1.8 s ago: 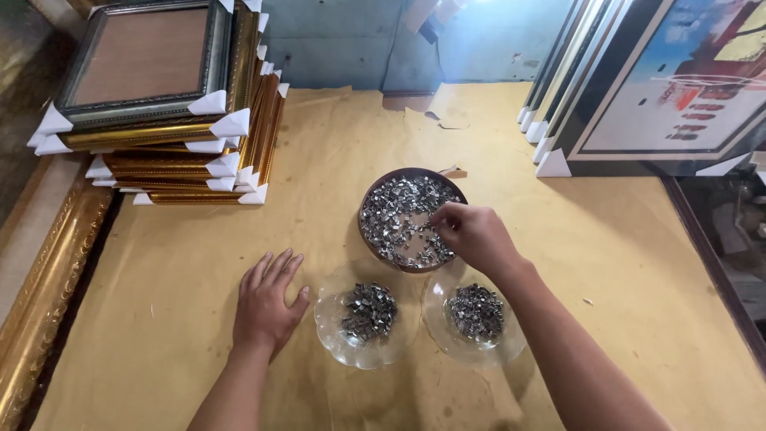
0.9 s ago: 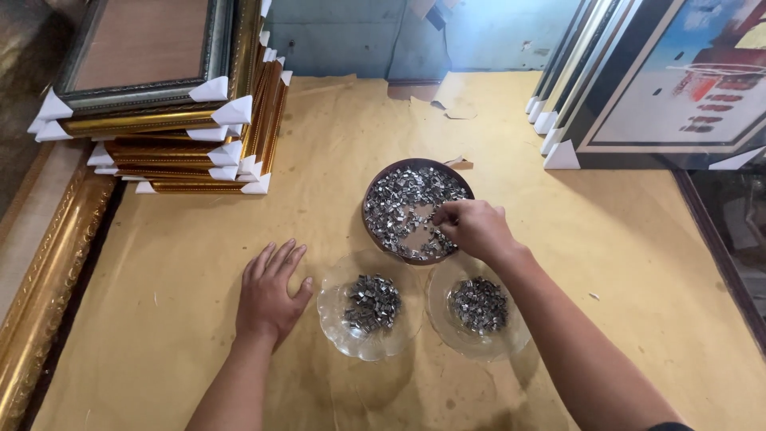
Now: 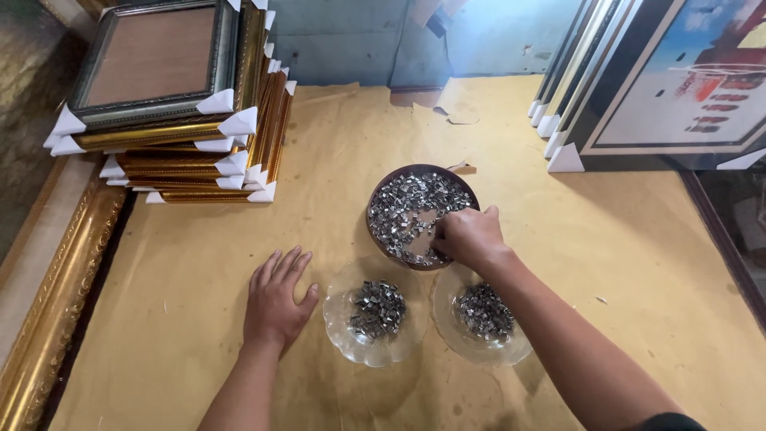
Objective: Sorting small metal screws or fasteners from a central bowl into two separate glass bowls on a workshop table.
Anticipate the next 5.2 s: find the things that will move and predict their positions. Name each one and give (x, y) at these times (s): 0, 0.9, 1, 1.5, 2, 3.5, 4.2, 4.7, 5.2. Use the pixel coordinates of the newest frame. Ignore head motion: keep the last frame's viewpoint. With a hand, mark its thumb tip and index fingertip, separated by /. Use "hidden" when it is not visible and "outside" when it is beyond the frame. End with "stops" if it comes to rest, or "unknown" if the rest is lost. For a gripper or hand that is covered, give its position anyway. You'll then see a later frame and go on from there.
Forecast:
right hand: (437, 241)/(440, 244) (441, 218)/(444, 215) (438, 213)/(439, 211) (429, 234)/(425, 230) (428, 209)/(432, 204) (508, 257)/(484, 242) (440, 247)/(446, 245) (435, 228)/(433, 230) (427, 227)/(431, 225)

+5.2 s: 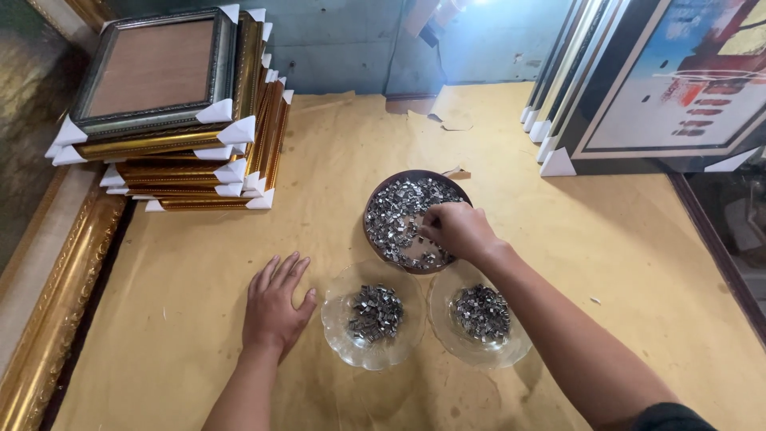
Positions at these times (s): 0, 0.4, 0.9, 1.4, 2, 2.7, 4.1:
right hand: (423, 231)/(427, 229) (424, 234)/(424, 231) (429, 215)/(430, 217) (438, 253)/(430, 262) (433, 238)/(430, 238) (423, 258)/(421, 254) (431, 230)/(428, 211)

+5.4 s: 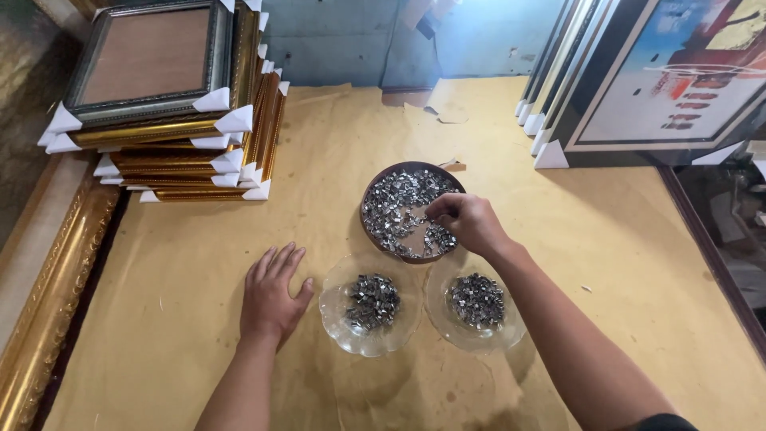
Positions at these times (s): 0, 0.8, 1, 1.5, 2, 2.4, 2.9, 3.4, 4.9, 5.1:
small metal fastener: hidden hidden hidden hidden hidden hidden hidden hidden (447, 222) (479, 255)
right hand: (440, 222)/(425, 213) (412, 224)/(414, 220) (419, 224)/(418, 218) (418, 230)/(420, 222) (410, 222)/(412, 218) (414, 233)/(413, 228) (422, 223)/(423, 221) (500, 209)/(472, 219) (445, 224)/(445, 227) (483, 253)/(480, 252)

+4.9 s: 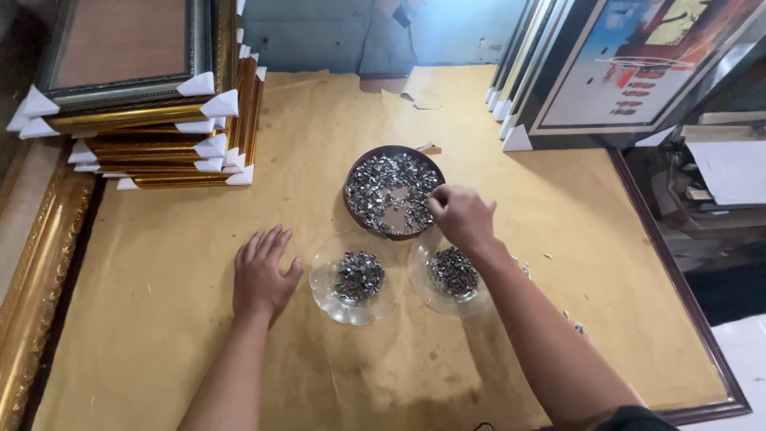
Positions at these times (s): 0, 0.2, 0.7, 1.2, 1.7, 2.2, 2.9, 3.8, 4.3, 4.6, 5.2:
small metal fastener: (429, 199) (458, 227) hidden hidden hidden hidden hidden hidden hidden hidden hidden
left hand: (298, 263)/(289, 234) (298, 262)/(289, 233) (288, 250)/(289, 233) (399, 213)/(396, 210) (395, 205)/(398, 198) (334, 258)/(326, 246) (400, 222)/(395, 221) (401, 199)/(410, 197) (403, 210)/(403, 210) (397, 222)/(399, 218) (412, 213)/(420, 214)
right hand: (427, 200)/(426, 204) (461, 225)/(458, 224) (534, 221)/(536, 214) (538, 225)/(539, 215) stops

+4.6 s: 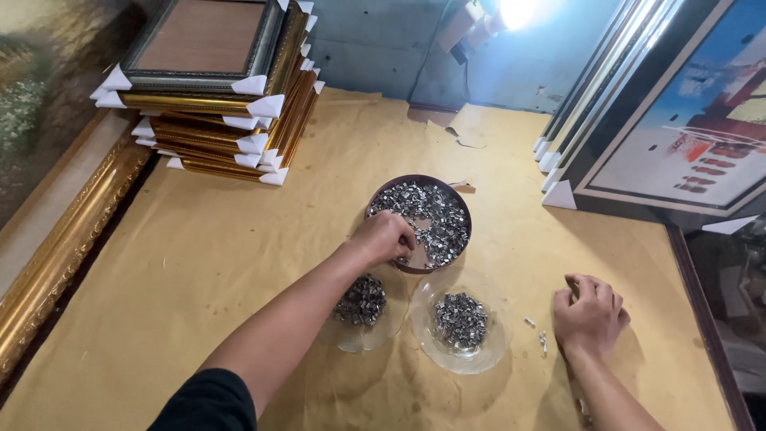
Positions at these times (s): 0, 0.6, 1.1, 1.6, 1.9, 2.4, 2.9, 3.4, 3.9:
small metal fastener: hidden hidden hidden hidden hidden hidden (439, 252) (466, 287) hidden
left hand: (409, 256)/(413, 252) (428, 250)/(436, 253) (419, 242)/(420, 242) (413, 245)/(412, 250) (428, 243)/(425, 247) (427, 251)/(434, 259) (436, 250)/(436, 255) (461, 284)/(468, 280) (434, 255)/(452, 239)

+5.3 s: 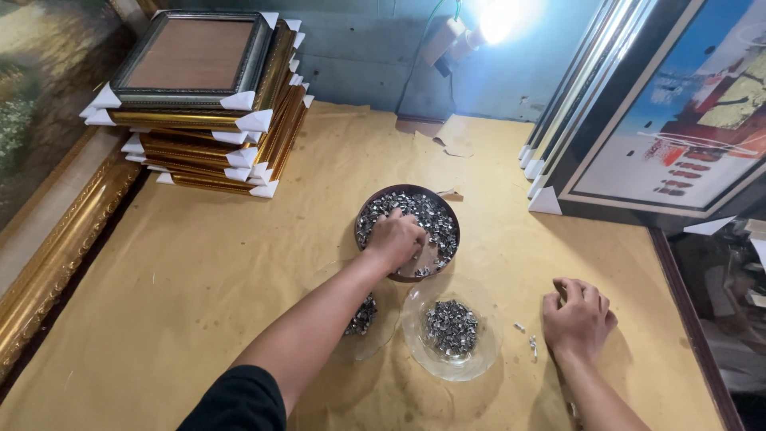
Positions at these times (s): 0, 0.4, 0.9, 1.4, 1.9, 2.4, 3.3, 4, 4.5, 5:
left hand: (419, 245)/(422, 247) (416, 221)/(425, 222) (408, 236)/(412, 240) (407, 234)/(407, 234) (402, 234)/(415, 232) (391, 245)/(402, 251) (403, 262)/(408, 259) (441, 292)/(443, 288) (400, 270)/(406, 269) (414, 247)/(421, 246)

